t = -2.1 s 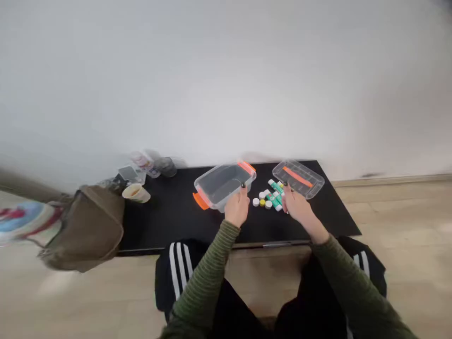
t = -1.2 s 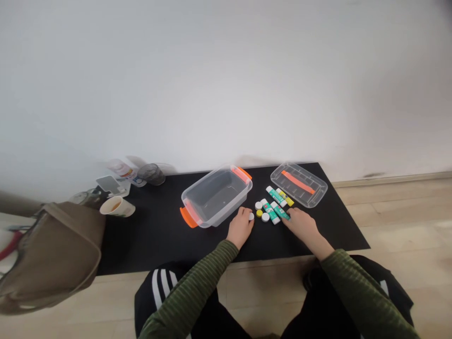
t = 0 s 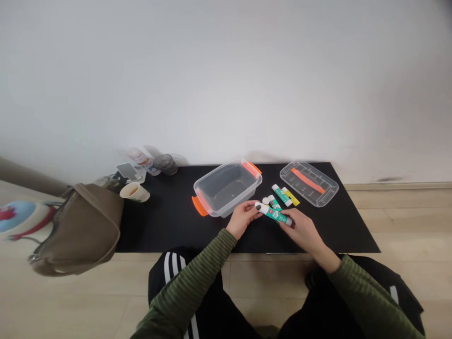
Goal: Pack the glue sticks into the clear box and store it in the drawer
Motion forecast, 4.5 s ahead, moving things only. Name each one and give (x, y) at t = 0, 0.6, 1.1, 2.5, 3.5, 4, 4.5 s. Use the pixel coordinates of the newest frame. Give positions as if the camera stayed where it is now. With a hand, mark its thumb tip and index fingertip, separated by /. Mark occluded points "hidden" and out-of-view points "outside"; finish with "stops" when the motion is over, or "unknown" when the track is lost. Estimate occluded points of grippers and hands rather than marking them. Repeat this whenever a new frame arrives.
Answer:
green and white glue stick: (277, 216) (276, 216) (272, 220) (260, 220) stops
green and white glue stick: (275, 203) (275, 203) (275, 203) (274, 202) (278, 207) (275, 214) (276, 217)
white glue cap: (273, 212) (273, 212) (273, 212) (273, 212) (261, 204) (257, 202) (262, 207)
right hand: (282, 222)/(280, 215) (281, 222)/(278, 215) (279, 225)/(276, 219) (275, 211)/(273, 211) (281, 215)/(283, 216) (280, 225)/(279, 218) (283, 226)/(281, 217)

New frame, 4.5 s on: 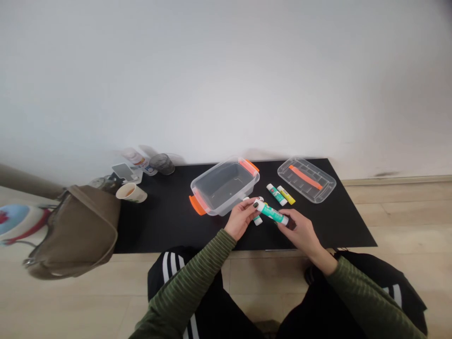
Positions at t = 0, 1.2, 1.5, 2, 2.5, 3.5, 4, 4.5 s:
green and white glue stick: (273, 214) (263, 211) (258, 208) (260, 214) stops
yellow glue stick: (287, 195) (287, 195) (287, 195) (287, 195) (288, 194) (278, 204) (274, 204) (274, 206)
white glue cap: (259, 204) (257, 200) (251, 198) hidden hidden hidden hidden hidden
yellow glue cap: (265, 205) (265, 205) (265, 205) (265, 205) (265, 206) (260, 197) (261, 200) (261, 202)
left hand: (257, 204)/(258, 200) (257, 219)/(256, 201) (255, 221)/(253, 202) (257, 212)/(262, 201) (264, 209)/(267, 205) (257, 197)/(259, 196) (259, 200)/(259, 197) (261, 204)/(260, 201)
right hand: (280, 223)/(278, 215) (266, 219)/(266, 219) (260, 217)/(261, 216) (282, 200)/(278, 198) (292, 200)/(290, 197) (283, 213)/(280, 206) stops

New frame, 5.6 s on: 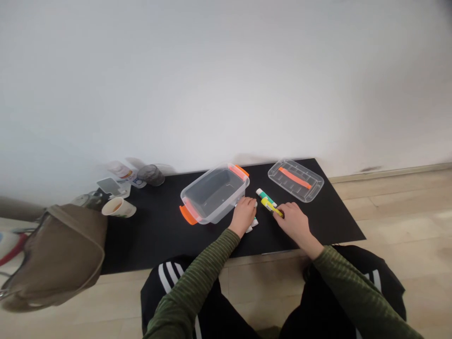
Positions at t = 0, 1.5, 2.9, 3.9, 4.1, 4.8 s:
clear plastic box with orange latches: (215, 195) (215, 195) (215, 195) (215, 195) (218, 194) (226, 197)
green and white glue stick: (266, 197) (266, 205) (265, 219) (261, 218) (255, 196) (207, 207)
yellow glue stick: (273, 208) (263, 212) stops
white glue cap: hidden (245, 203) (250, 210) (254, 204) (252, 182) (219, 195)
left hand: (255, 208)/(258, 203) (242, 203)/(245, 201) (249, 210)/(250, 206) (186, 192)/(178, 183) (193, 193)/(191, 192) (195, 201)/(195, 195)
right hand: (276, 212)/(278, 215) (274, 213)/(271, 207) (270, 227)/(267, 218) (262, 223)/(258, 219) (255, 205)/(253, 198) (206, 215)/(212, 209)

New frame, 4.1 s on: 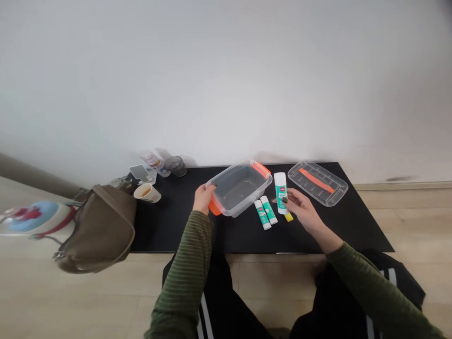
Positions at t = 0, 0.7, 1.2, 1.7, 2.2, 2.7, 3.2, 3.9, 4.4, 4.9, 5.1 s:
clear plastic box with orange latches: (239, 188) (248, 192) stops
green and white glue stick: (269, 210) (269, 210) (269, 210) (269, 210) (269, 210) (269, 210) (269, 210) (269, 213) (280, 210) (255, 188) (239, 193)
green and white glue stick: (281, 193) (225, 201) (223, 208) stops
yellow glue stick: (288, 216) (288, 216) (288, 216) (282, 208) (288, 198) (234, 196) (233, 199) (229, 204) stops
white glue cap: (264, 200) hidden hidden hidden hidden hidden hidden hidden (274, 203) (249, 178) (233, 187)
white glue cap: (280, 179) (242, 189) (222, 195) stops
yellow glue cap: (279, 201) (279, 201) (279, 201) (278, 202) (289, 187) (232, 190) (230, 194) (224, 197) stops
left hand: (216, 186)/(214, 184) (218, 193)/(218, 187) stops
right hand: (282, 201)/(278, 195) (227, 207)/(232, 203) (241, 203)/(240, 200) (285, 211)/(285, 208) (288, 203)/(290, 198) (240, 200)/(243, 198) (240, 200)/(240, 200) (274, 209)/(274, 207) (282, 214)/(284, 209) (261, 193)/(260, 185) (245, 197)/(246, 194)

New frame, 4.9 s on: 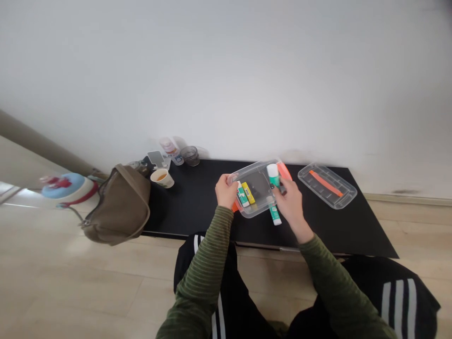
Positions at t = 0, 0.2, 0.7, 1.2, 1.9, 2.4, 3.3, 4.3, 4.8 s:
clear plastic box with orange latches: (261, 187) (262, 187) (263, 188) (263, 188) (262, 188) (267, 191) (289, 205) (290, 202) (293, 202)
clear lid with orange handle: (327, 186) (327, 186) (327, 186) (327, 186) (327, 186) (327, 186) (327, 186) (330, 180) (333, 170)
green and white glue stick: (274, 214) (274, 214) (274, 214) (274, 214) (277, 209) (287, 188) (301, 213) stops
green and white glue stick: (275, 180) (255, 186) (251, 189) (285, 209) stops
white glue cap: (270, 201) (270, 201) (270, 201) (270, 201) (279, 187) (288, 175) (301, 194) stops
white glue cap: (272, 169) (251, 178) (249, 179) (253, 180) stops
left hand: (235, 184)/(235, 178) (235, 184)/(235, 179) (235, 185)/(237, 179) (236, 184)/(237, 178) (236, 184)/(238, 178) (241, 184)/(243, 181) (263, 191)/(265, 186) (262, 185)/(259, 184) (264, 190)/(262, 186)
right hand: (275, 187)/(275, 180) (257, 191)/(258, 188) (257, 195)/(256, 195) (286, 202)/(284, 196) (276, 211)/(278, 209) (287, 193)/(289, 187) (305, 193)/(300, 190) (352, 195)/(352, 194) (363, 178)/(364, 174)

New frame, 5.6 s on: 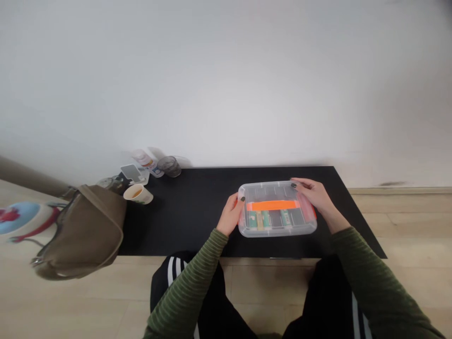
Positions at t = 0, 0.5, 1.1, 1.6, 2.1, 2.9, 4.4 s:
left hand: (245, 200)/(244, 194) (245, 199)/(244, 195) (248, 203)/(249, 203) (248, 205)/(246, 199) (246, 204)/(238, 193) (250, 206)/(250, 202) (251, 214)/(249, 210)
right hand: (295, 186)/(292, 180) (294, 186)/(292, 181) (303, 190)/(299, 198) (298, 204)/(299, 191) (299, 203)/(304, 187) (320, 237)/(318, 226) (286, 276)/(291, 277)

